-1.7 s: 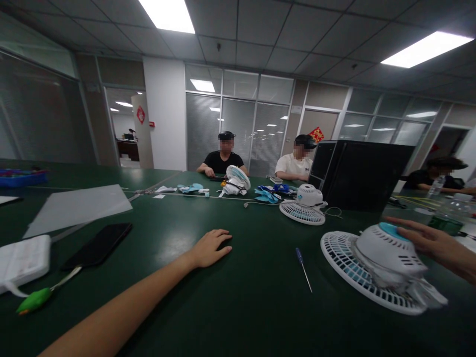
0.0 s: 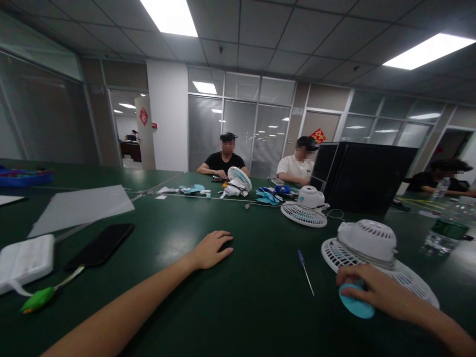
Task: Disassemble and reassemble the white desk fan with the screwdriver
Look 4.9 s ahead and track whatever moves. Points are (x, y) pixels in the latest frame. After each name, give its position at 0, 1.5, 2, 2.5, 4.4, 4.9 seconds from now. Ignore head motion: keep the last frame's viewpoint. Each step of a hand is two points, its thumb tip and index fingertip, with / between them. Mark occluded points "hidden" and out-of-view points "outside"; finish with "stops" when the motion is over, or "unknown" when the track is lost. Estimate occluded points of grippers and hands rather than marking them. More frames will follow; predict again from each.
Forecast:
white desk fan: (372, 258) hidden hidden (304, 249) (249, 260) (248, 261)
round light-blue cap: (356, 301) (343, 291) stops
left hand: (232, 249)/(234, 239) (232, 250)/(234, 240) (233, 249)/(235, 240) (229, 234)/(231, 231) (253, 245)/(248, 216) (252, 245)/(247, 216)

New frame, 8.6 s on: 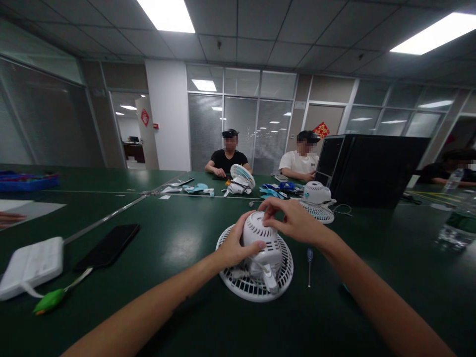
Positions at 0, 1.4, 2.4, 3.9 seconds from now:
blue-handled screwdriver: (309, 265) (311, 229) (290, 201) (272, 199)
right hand: (263, 222)/(258, 213) (307, 215)/(311, 226) (296, 181)/(291, 186) (276, 181)/(275, 185)

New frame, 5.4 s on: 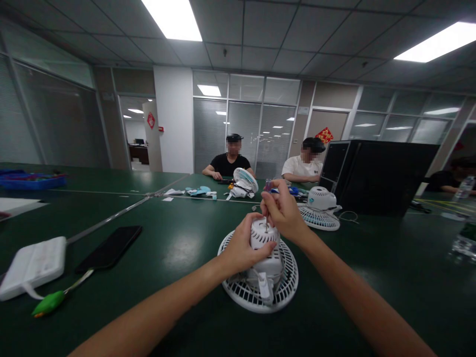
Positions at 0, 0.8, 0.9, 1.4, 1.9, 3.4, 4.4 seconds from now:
left hand: (273, 245)/(264, 218) (268, 227)/(269, 235) (268, 226)/(269, 234) (263, 225)/(265, 235) (262, 225)/(265, 234) (266, 227)/(264, 236) (268, 234)/(262, 235)
right hand: (261, 192)/(265, 191) (262, 189)/(267, 177) (261, 188)/(260, 178) (258, 189)/(252, 180) (258, 187)/(254, 184) (264, 188)/(258, 184) (263, 193)/(266, 183)

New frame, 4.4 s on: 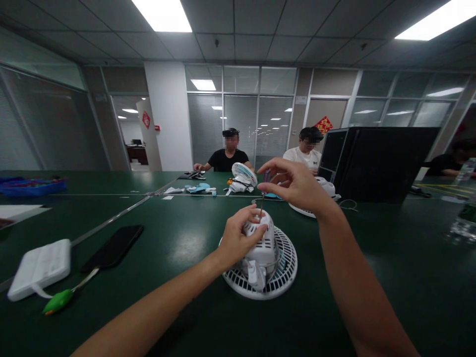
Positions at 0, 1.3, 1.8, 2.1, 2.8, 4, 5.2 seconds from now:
round light-blue cap: hidden hidden (295, 230) (234, 204) (222, 225) (234, 222) (252, 215)
blue-handled screwdriver: (263, 196) (326, 258) stops
left hand: (265, 226)/(259, 227) (265, 226)/(257, 227) (273, 236)/(257, 208) (275, 237)/(259, 210) (273, 235)/(259, 210) (275, 236)/(258, 205) (262, 214)/(260, 212)

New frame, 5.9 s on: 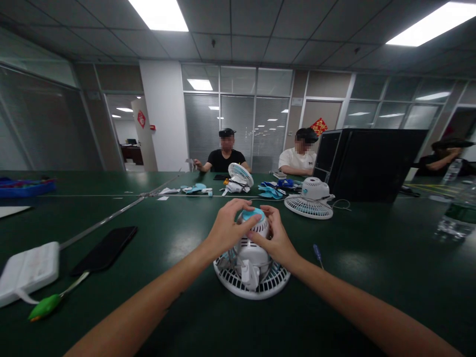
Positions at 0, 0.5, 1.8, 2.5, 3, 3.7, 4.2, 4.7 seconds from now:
white desk fan: (252, 257) (252, 256) (253, 255) (253, 255) (253, 256) (255, 253) (323, 222) (373, 241)
round light-blue cap: (251, 214) (251, 214) (251, 214) (255, 214) (254, 216) (257, 212) (333, 190) (382, 207)
left hand: (258, 216)/(255, 212) (258, 219)/(257, 209) (258, 215)/(256, 208) (251, 214)/(261, 207) (248, 212)/(263, 209) (227, 207)/(236, 203) (240, 242)/(240, 233) (239, 241)/(239, 233)
right hand: (247, 233)/(260, 209) (247, 234)/(258, 209) (247, 234)/(258, 210) (247, 234)/(257, 210) (245, 234)/(258, 210) (252, 225)/(256, 206) (323, 197)/(331, 187) (374, 206)/(383, 207)

